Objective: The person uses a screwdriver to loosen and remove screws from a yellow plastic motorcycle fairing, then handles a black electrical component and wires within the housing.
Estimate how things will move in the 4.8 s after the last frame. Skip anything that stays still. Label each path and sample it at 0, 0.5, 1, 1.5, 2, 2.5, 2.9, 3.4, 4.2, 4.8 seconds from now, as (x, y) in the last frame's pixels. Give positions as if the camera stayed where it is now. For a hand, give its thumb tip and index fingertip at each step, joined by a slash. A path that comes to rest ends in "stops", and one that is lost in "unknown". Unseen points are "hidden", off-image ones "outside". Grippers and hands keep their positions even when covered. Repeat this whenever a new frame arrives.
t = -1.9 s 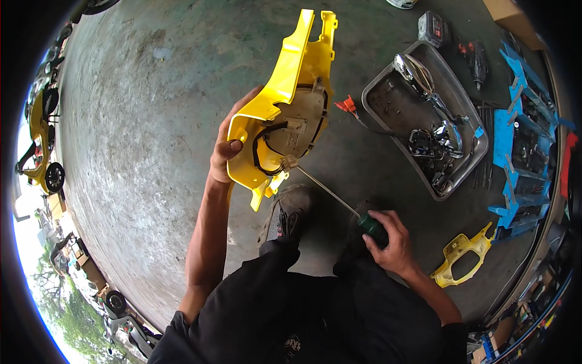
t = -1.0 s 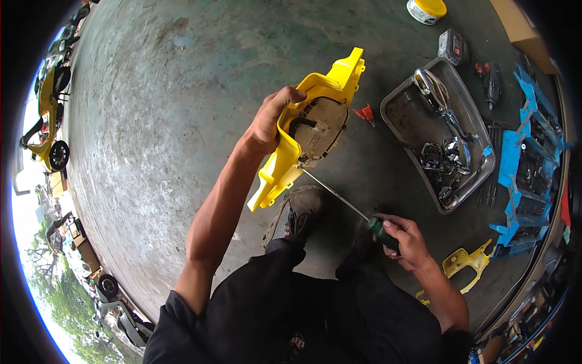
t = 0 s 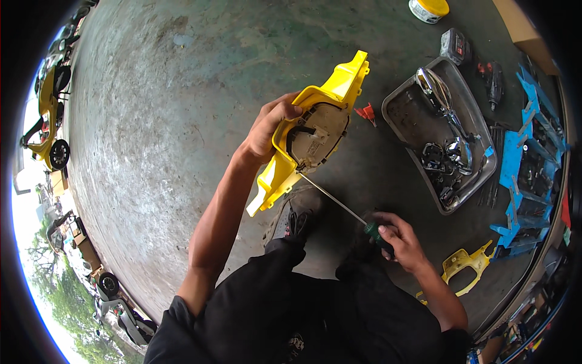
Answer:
yellow plastic fairing with instrument cluster: (311, 132) (311, 129) (312, 129) (313, 130) (274, 95) (346, 143) (349, 170) (320, 173) (299, 145) (294, 147)
green-handled screwdriver: (353, 214) (352, 213) (354, 207) (350, 220) (399, 186) (403, 188) (407, 189) (413, 191) (413, 191) hidden
black and chrome switch with red connector: (434, 156) (434, 156) (434, 156) (434, 156) (434, 156) (434, 156) (434, 156) (429, 153) (465, 164) (427, 189)
left hand: (294, 107)/(313, 100) (293, 106)/(314, 97) (295, 111)/(312, 96) (294, 116)/(314, 98) (200, 105)/(236, 79) (284, 160)/(321, 123) (268, 165)/(311, 132) (256, 156)/(276, 141) (235, 135)/(255, 122) (207, 137)/(225, 126)
right hand: (380, 229)/(373, 218) (375, 232)/(373, 218) (377, 234)/(376, 218) (376, 234)/(363, 232) (409, 215)/(415, 201) (391, 163)/(373, 157) (394, 171)/(383, 176) (427, 134)/(435, 136) (455, 171)/(477, 152) (431, 185)/(434, 175)

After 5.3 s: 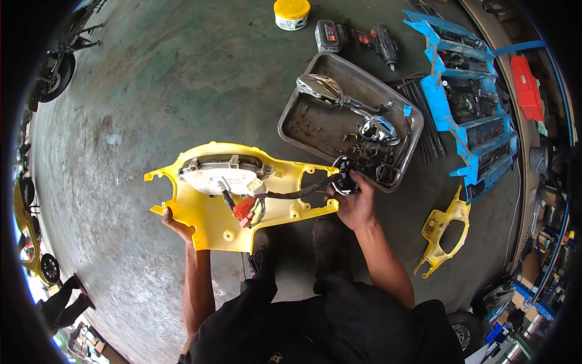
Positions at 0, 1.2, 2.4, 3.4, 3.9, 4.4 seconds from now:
yellow plastic fairing with instrument cluster: (235, 193) (236, 193) (284, 196) (277, 201) stops
black and chrome switch with red connector: (345, 178) (324, 184) (360, 151) (279, 142) stops
left hand: (163, 210)/(173, 197) (162, 211)/(173, 195) (232, 238)/(246, 217) (273, 180)/(263, 140) (275, 180)/(256, 132) (275, 180)/(257, 137)
right hand: (355, 171)/(341, 169) (331, 186)/(320, 175) (361, 167)/(361, 136) (295, 130)/(290, 127) (297, 130)/(292, 125) (296, 130)/(293, 123)

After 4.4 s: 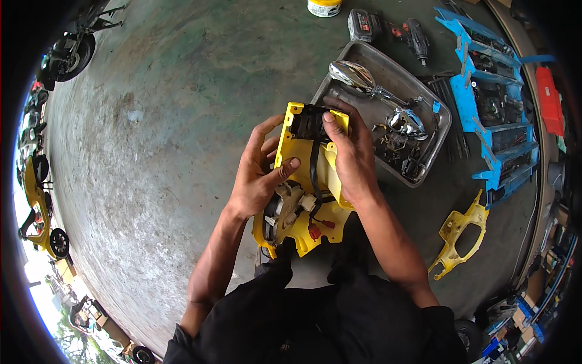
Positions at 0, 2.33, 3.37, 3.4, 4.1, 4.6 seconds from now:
yellow plastic fairing with instrument cluster: (305, 185) (279, 181) (241, 169) (242, 169) (231, 167) (236, 163)
black and chrome switch with red connector: (310, 124) (264, 101) (174, 139) (177, 140) (171, 148) (161, 152)
black and chrome switch with blue connector: (411, 167) (411, 167) (426, 162) (422, 161) (342, 204) (330, 175)
left hand: (303, 162)/(286, 117) (238, 216)/(270, 168) (175, 167)/(191, 153) (176, 168)/(191, 154) (167, 172)/(181, 151) (165, 181)/(177, 160)
right hand: (328, 113)/(324, 106) (289, 99)/(290, 98) (407, 167)/(427, 147) (406, 168)/(426, 142) (344, 233)/(335, 177) (352, 208)/(346, 148)

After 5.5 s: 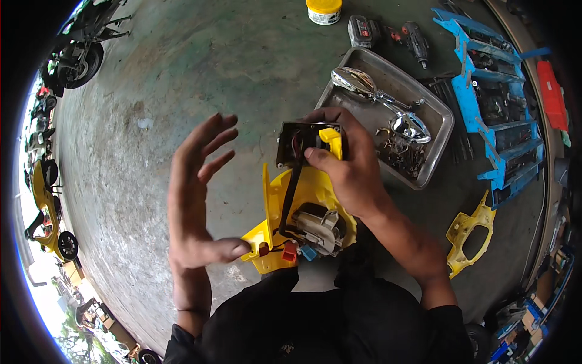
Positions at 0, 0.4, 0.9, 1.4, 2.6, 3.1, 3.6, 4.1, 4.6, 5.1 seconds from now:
yellow plastic fairing with instrument cluster: (300, 209) (283, 213) (277, 198) (299, 192) (301, 191) (305, 192) (307, 193) (307, 193) (307, 192) (303, 190)
black and chrome switch with blue connector: (306, 146) (286, 142) (265, 130) (286, 126) (285, 130) (289, 132) (290, 134) (286, 135) (289, 138) (288, 131)
left hand: (256, 248)/(210, 118) (277, 200)/(262, 112) (270, 172)/(264, 112) (286, 178)/(268, 117) (278, 178)/(259, 111) (283, 182)/(276, 114) (286, 184)/(277, 111) (286, 184)/(277, 108) (281, 190)/(284, 110) (289, 177)/(284, 110)
right hand: (310, 150)/(309, 125) (290, 151)/(294, 119) (295, 143)/(307, 94) (317, 121)/(328, 100) (315, 131)/(317, 105) (316, 132)/(318, 106) (314, 130)/(316, 107) (327, 121)/(320, 108) (322, 118)/(313, 113) (317, 117)/(308, 109)

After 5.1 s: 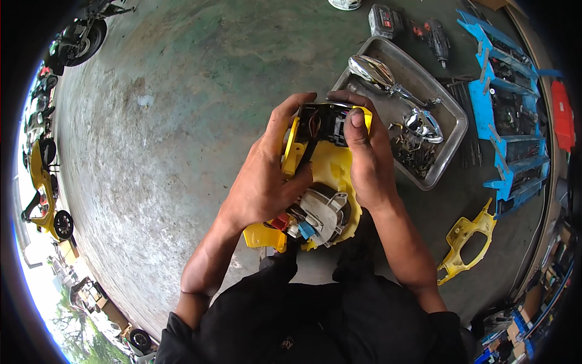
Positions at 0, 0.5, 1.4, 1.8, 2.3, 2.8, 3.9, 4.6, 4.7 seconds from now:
yellow plastic fairing with instrument cluster: (320, 185) (315, 179) (276, 203) (285, 199) (302, 209) (309, 210) (307, 211) (303, 209) (308, 205)
black and chrome switch with red connector: hidden hidden (306, 281) (307, 285) (311, 295) (312, 295) (313, 293) (316, 289) (317, 287)
black and chrome switch with blue connector: (323, 125) (319, 119) (250, 117) (270, 112) (292, 124) (303, 124) (300, 127) (294, 130) (299, 128)
small metal screw: hidden hidden hidden hidden (341, 129) (329, 134) (323, 137) hidden hidden
left hand: (305, 169)/(308, 97) (299, 161)/(294, 91) (218, 139)/(271, 111) (234, 125)/(285, 95) (258, 141)/(310, 109) (272, 142)/(310, 106) (254, 150)/(314, 129) (255, 135)/(325, 120) (261, 134)/(332, 123)
right hand: (345, 110)/(333, 99) (366, 130)/(354, 97) (325, 214)/(313, 206) (366, 118)/(368, 113) (352, 129)/(348, 118) (341, 136)/(334, 126) (333, 142)/(334, 133) (356, 111)/(359, 104) (351, 109)/(356, 103)

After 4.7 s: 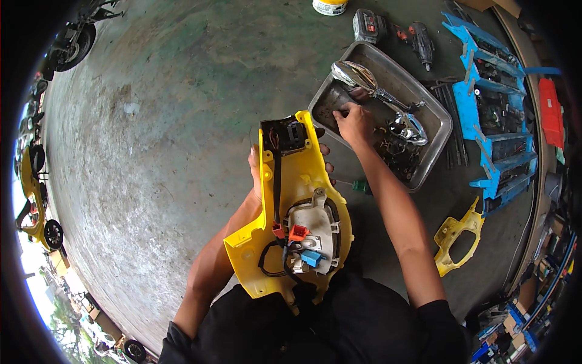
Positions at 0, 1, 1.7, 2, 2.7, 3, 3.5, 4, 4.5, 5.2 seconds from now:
black and chrome switch with red connector: (305, 292) (305, 293) (303, 284) (305, 275) (305, 289) (303, 292) stops
black and chrome switch with blue connector: (283, 135) (301, 135) (287, 136) (290, 135) (292, 131) stops
small metal screw: (338, 110) (316, 124) hidden hidden hidden hidden hidden hidden hidden hidden
small metal screw: hidden hidden hidden (338, 121) (281, 157) stops
left hand: (245, 141)/(316, 129) (269, 144)/(308, 135) (252, 140)/(312, 130) (256, 141)/(315, 133) (259, 146)/(302, 131) (257, 148)/(300, 130) (256, 145)/(301, 130) (257, 145)/(304, 128) stops
right hand: (336, 113)/(340, 108) (320, 129)/(322, 120) (351, 126)/(351, 119) (337, 123)/(341, 118) (289, 163)/(288, 155) (285, 164)/(284, 157) (285, 164)/(285, 157) (284, 163)/(285, 153) stops

